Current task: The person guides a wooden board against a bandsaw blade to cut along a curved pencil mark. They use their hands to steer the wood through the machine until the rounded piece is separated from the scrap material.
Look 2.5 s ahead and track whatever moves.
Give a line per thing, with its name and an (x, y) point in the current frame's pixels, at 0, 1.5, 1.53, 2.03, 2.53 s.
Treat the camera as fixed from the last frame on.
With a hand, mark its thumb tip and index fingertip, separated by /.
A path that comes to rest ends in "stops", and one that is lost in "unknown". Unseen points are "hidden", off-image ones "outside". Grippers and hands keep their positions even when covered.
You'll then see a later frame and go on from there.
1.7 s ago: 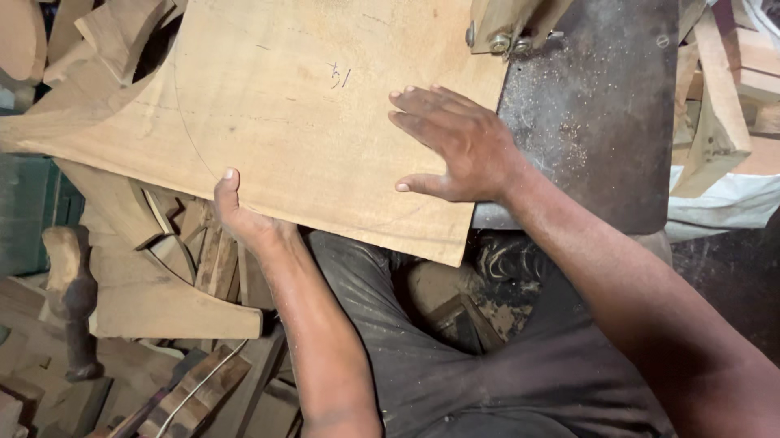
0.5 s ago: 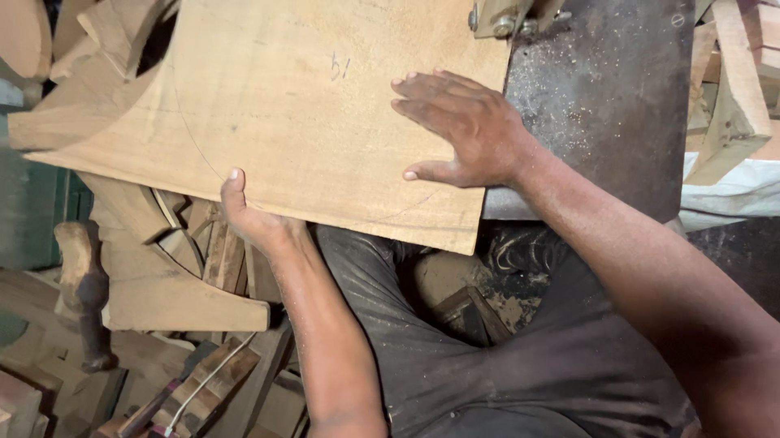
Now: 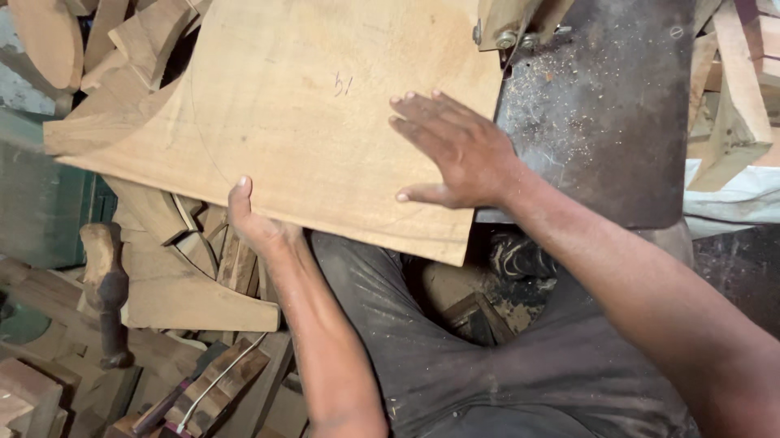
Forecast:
large pale wooden board with curved pencil marks: (323, 107) (340, 115) stops
left hand: (248, 183)/(248, 152) (263, 185)/(254, 163) (264, 184)/(253, 162) (270, 186)/(254, 164) (278, 199)/(255, 178)
right hand: (402, 197)/(395, 114) (421, 179)/(412, 113) (421, 178)/(412, 112) (424, 171)/(413, 111) (417, 181)/(413, 111)

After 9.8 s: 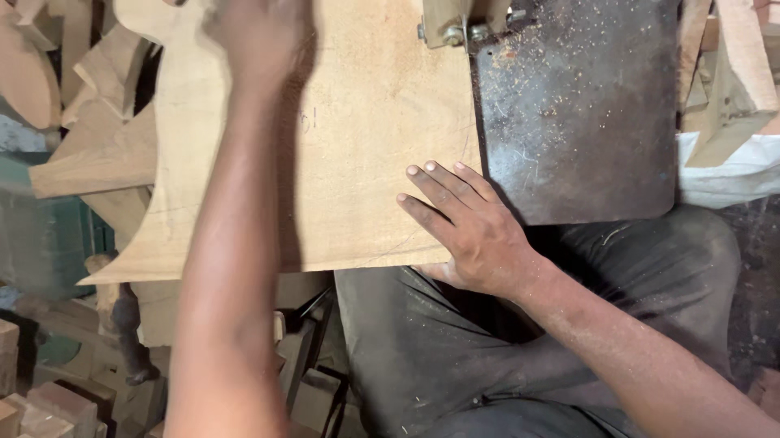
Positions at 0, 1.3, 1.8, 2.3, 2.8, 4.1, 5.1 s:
large pale wooden board with curved pencil marks: (311, 134) (302, 140) (302, 139) (305, 145) (312, 150) (324, 158) (308, 156)
right hand: (422, 271)/(402, 199) (407, 269)/(391, 174) (410, 267)/(390, 172) (418, 269)/(395, 176) (431, 264)/(400, 175) (447, 252)/(415, 168) (441, 251)/(416, 173)

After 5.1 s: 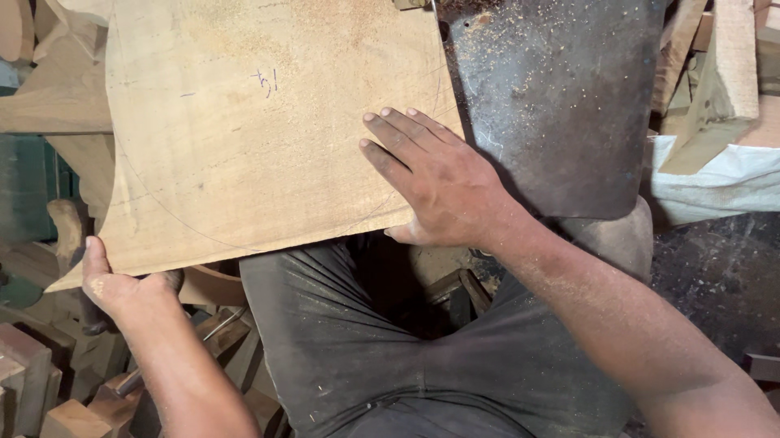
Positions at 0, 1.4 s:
left hand: (88, 241)/(112, 216) (117, 266)/(142, 239)
right hand: (389, 229)/(367, 142) (409, 223)/(372, 137)

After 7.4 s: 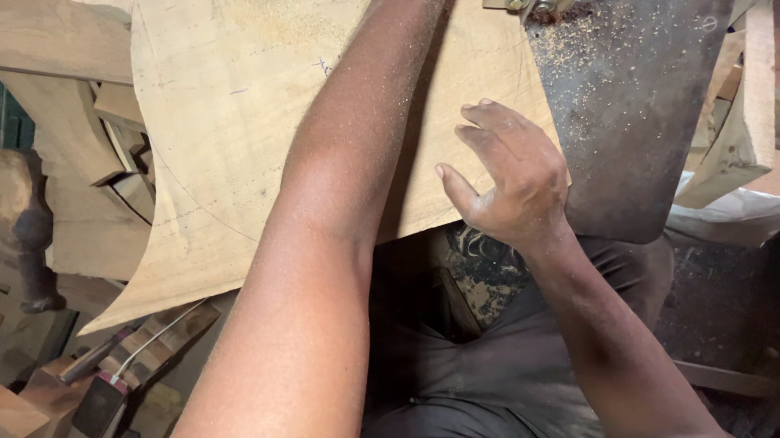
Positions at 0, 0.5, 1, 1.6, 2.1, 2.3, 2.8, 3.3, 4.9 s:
large pale wooden board with curved pencil marks: (305, 103) (326, 104) (325, 95) (324, 97) (325, 103) (332, 105) (332, 108) (332, 108) (314, 90)
right hand: (444, 168)/(461, 132) (436, 164)/(459, 106) (433, 159)/(457, 97) (430, 163)/(458, 98) (428, 165)/(452, 105) (428, 165)/(453, 105) (429, 169)/(452, 108) (428, 170)/(452, 108) (440, 173)/(450, 123)

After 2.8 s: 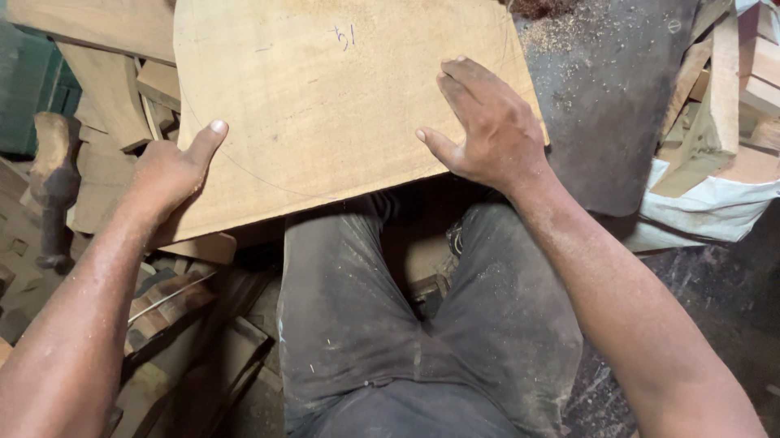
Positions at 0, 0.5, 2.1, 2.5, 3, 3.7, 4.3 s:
large pale wooden board with curved pencil marks: (341, 75) (341, 77) (327, 50) (313, 58) (311, 57) (321, 49) (319, 63)
left hand: (220, 128)/(189, 165) (222, 129)/(191, 165) outside outside outside outside outside
right hand: (422, 132)/(445, 77) (421, 134)/(445, 77) (430, 128)/(440, 82) (537, 307)/(524, 276) (605, 256)/(621, 245) (520, 74)/(522, 85) (524, 72)/(531, 94)

